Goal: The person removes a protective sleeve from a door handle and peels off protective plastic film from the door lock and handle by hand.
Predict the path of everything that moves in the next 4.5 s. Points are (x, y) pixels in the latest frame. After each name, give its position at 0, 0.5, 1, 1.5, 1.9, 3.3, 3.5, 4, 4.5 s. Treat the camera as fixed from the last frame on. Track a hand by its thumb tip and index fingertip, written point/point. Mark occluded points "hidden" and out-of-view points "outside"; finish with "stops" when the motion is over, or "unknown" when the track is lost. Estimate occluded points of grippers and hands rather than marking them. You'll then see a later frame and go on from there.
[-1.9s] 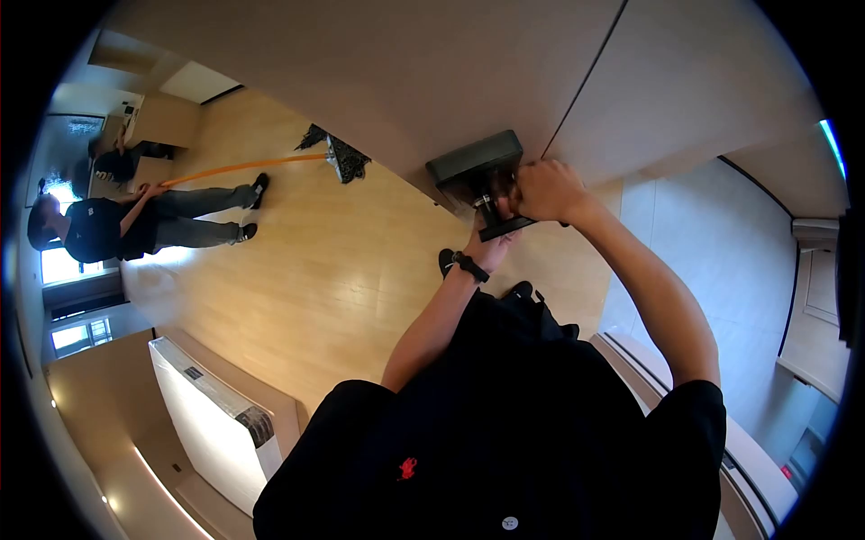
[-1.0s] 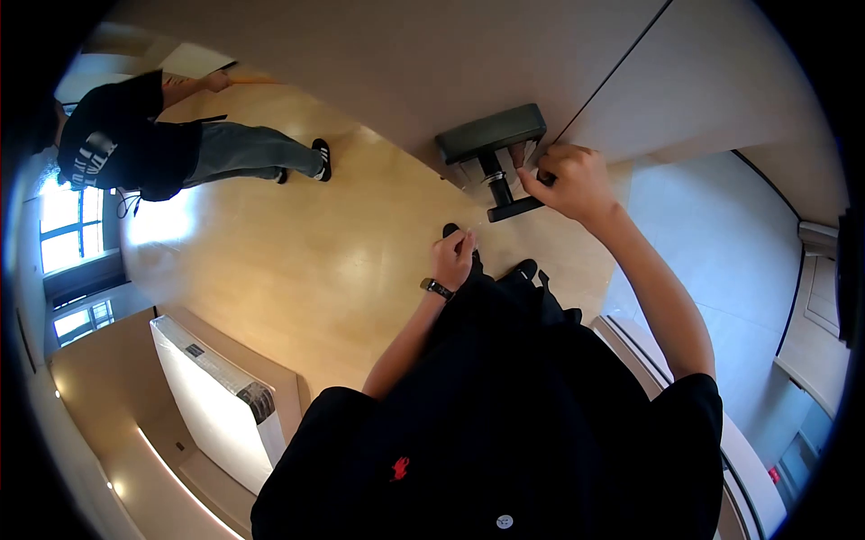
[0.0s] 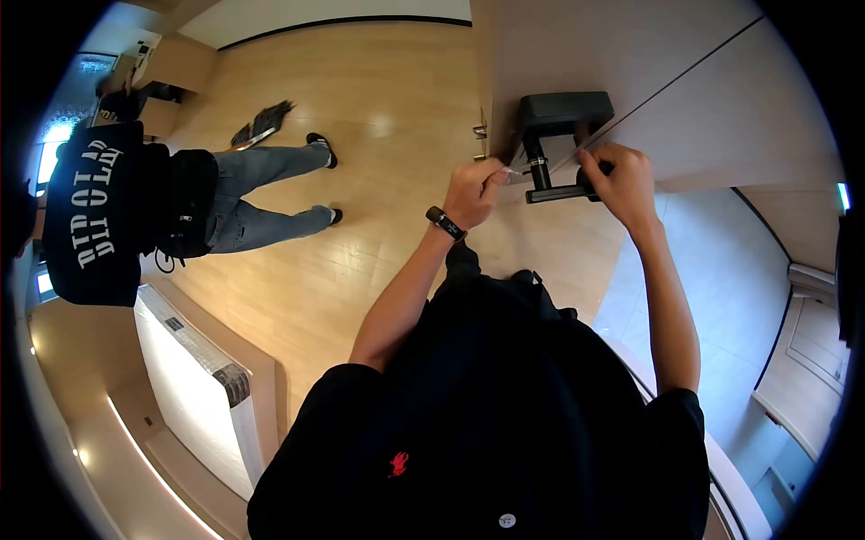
gray and yellow-green cloth sleeve: (591, 182) (571, 173) (565, 191) (557, 189) (557, 180) (539, 255) (550, 260) (548, 271) (539, 256)
small scrap of clear plastic film: (511, 171) (503, 157) (486, 167) (491, 167) (500, 157) (519, 220) (534, 229) (543, 237) (535, 236)
left hand: (504, 171)/(502, 175) (494, 158)/(489, 165) (481, 173)/(481, 165) (485, 169)/(480, 170) (491, 157)/(486, 161) (522, 228)/(523, 220) (539, 234)/(535, 224) (537, 248)/(541, 232) (533, 220)/(531, 226)
right hand: (586, 152)/(596, 162) (569, 148)/(578, 154) (565, 161)/(570, 168) (555, 158)/(562, 165) (556, 148)/(563, 155) (520, 239)/(524, 220) (538, 239)/(541, 227) (543, 235)/(544, 240) (524, 237)/(536, 236)

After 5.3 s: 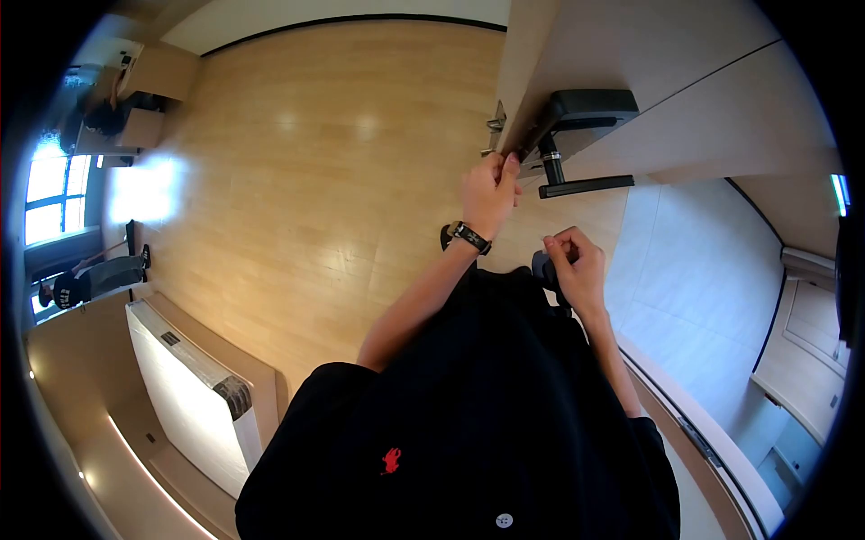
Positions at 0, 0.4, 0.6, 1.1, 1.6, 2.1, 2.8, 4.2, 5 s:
gray and yellow-green cloth sleeve: (545, 270) (539, 267) (535, 269) (531, 275) (541, 261) (532, 247) (524, 187) (536, 149) (557, 133)
left hand: (518, 157)/(515, 179) (514, 153)/(513, 160) (514, 156)/(506, 154) (509, 161)/(514, 174) (505, 148)/(518, 174) (492, 133)/(493, 144) (527, 143)/(537, 146) (510, 82)/(528, 94) (527, 101)/(537, 97)
right hand: (549, 239)/(555, 248) (541, 238)/(549, 248) (538, 241)/(546, 251) (533, 242)/(541, 252) (548, 218)/(551, 228) (535, 206)/(537, 208) (538, 146)/(533, 154) (556, 81)/(528, 89) (555, 89)/(553, 88)

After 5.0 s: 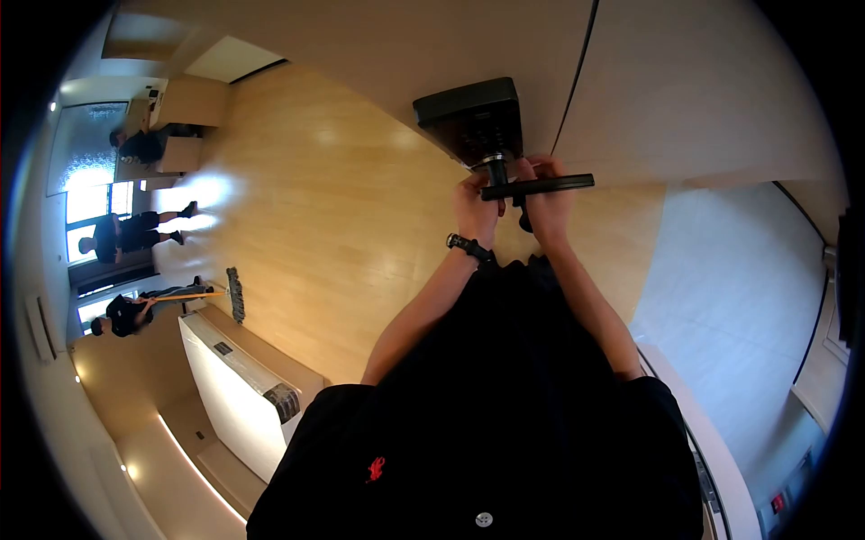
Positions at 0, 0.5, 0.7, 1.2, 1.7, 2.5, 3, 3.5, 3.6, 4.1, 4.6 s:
gray and yellow-green cloth sleeve: (523, 211) (524, 190) (529, 193) (603, 219) (495, 216) (499, 208) (502, 211) (511, 204) (513, 202) (511, 199) (508, 194)
left hand: (495, 176)/(506, 170) (492, 178)/(503, 171) (492, 181)/(504, 175) (555, 234)/(547, 194) (495, 216)/(480, 225) (498, 213)/(486, 219) (499, 209)/(491, 192) (495, 205)/(488, 190) (492, 204)/(486, 189) (498, 197)/(491, 182) (494, 190)/(489, 181)
right hand: (519, 164)/(520, 159) (522, 159)/(523, 148) (527, 157)/(528, 149) (616, 186)/(616, 176) (554, 147)/(552, 142) (547, 151)/(543, 154) (538, 161)/(538, 162) (544, 161)/(540, 153) (541, 156)/(541, 150) (545, 154)/(546, 159) (538, 143)/(536, 141)

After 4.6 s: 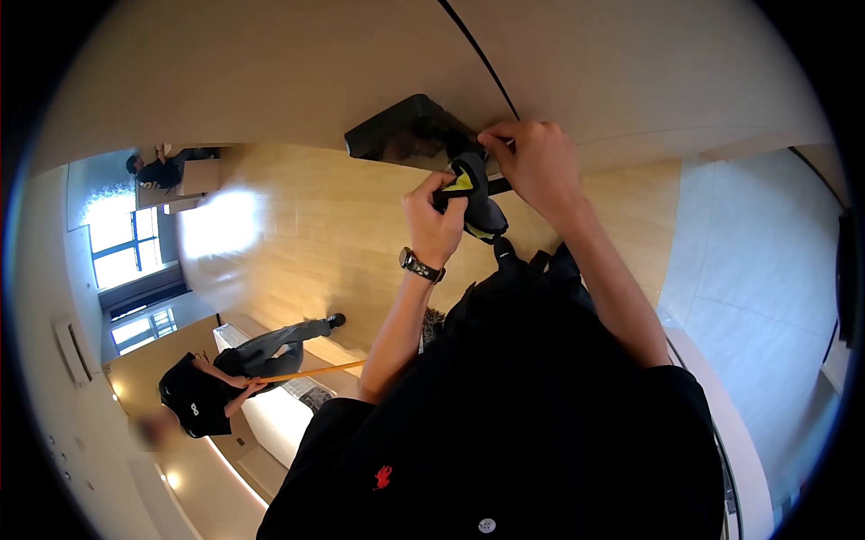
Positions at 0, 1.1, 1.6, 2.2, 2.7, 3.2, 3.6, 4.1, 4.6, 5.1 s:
left hand: (458, 194)/(454, 186) (453, 199)/(450, 197) (455, 202)/(454, 199) (458, 195)/(457, 195) (458, 190)/(455, 188) (451, 201)/(444, 179) (449, 192)/(445, 188) (446, 192)/(441, 184) (442, 194)/(437, 184) (442, 195)/(437, 173)
right hand: (494, 143)/(493, 141) (490, 151)/(496, 155) (496, 161)/(497, 154) (495, 150)/(500, 154) (507, 145)/(506, 161) (487, 153)/(488, 159) (490, 152)/(487, 157) (507, 166)/(504, 173) (520, 154)/(492, 177) (486, 149)/(472, 177)

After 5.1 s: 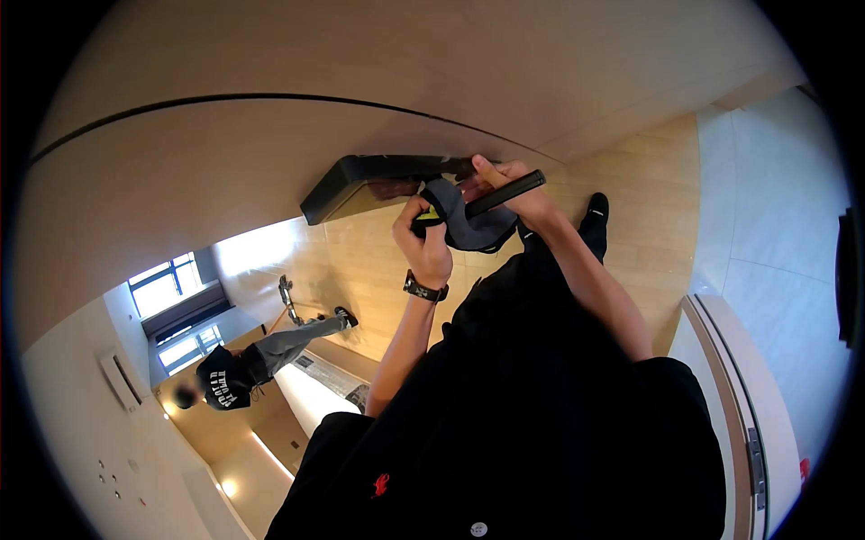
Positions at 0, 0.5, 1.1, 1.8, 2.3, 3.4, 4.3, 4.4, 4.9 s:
gray and yellow-green cloth sleeve: (465, 216) (463, 221) (462, 221) (464, 225) (462, 226) (478, 291) (446, 274) (451, 274) (478, 282)
left hand: (433, 216)/(425, 192) (431, 213)/(432, 212) (431, 221)/(423, 198) (430, 225)/(420, 204) (421, 224)/(414, 200) (464, 280)/(477, 280) (428, 265)/(437, 256) (430, 268)/(435, 248) (437, 229)/(422, 215)
right hand: (472, 159)/(465, 187) (505, 178)/(497, 196) (539, 169)/(525, 166) (503, 187)/(505, 194) (543, 204)/(537, 201) (484, 262)/(484, 250) (455, 273)/(453, 235) (463, 273)/(466, 241) (488, 271)/(482, 262)

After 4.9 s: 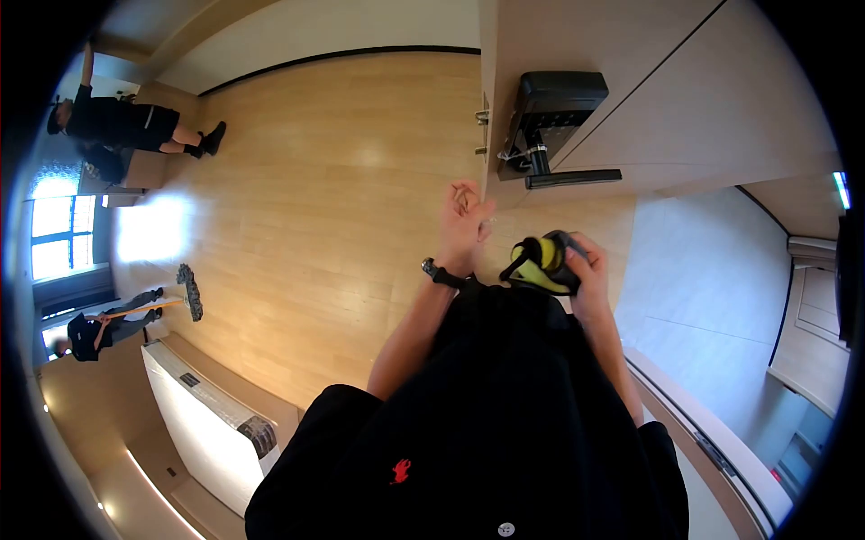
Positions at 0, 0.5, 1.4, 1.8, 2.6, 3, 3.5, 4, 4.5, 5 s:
gray and yellow-green cloth sleeve: (543, 263) (590, 208) (568, 166) (566, 168) (555, 168) stops
clear protective plastic film sheet: (518, 154) (518, 159) (504, 150) (507, 146) (501, 147) (500, 152) (492, 154) (488, 155) stops
left hand: (493, 202)/(477, 185) (499, 150)/(502, 172) (494, 159)/(493, 179) (476, 143)/(524, 162) (489, 142)/(512, 163) (509, 151)/(512, 175) (476, 138)/(517, 161) (494, 137)/(512, 160) (500, 140)/(500, 153) (496, 156)/(505, 155)
right hand: (562, 249)/(550, 242) (615, 183)/(603, 183) (571, 138)/(579, 133) (567, 143)/(575, 138) (556, 145)/(563, 144) (552, 139)/(560, 137) stops

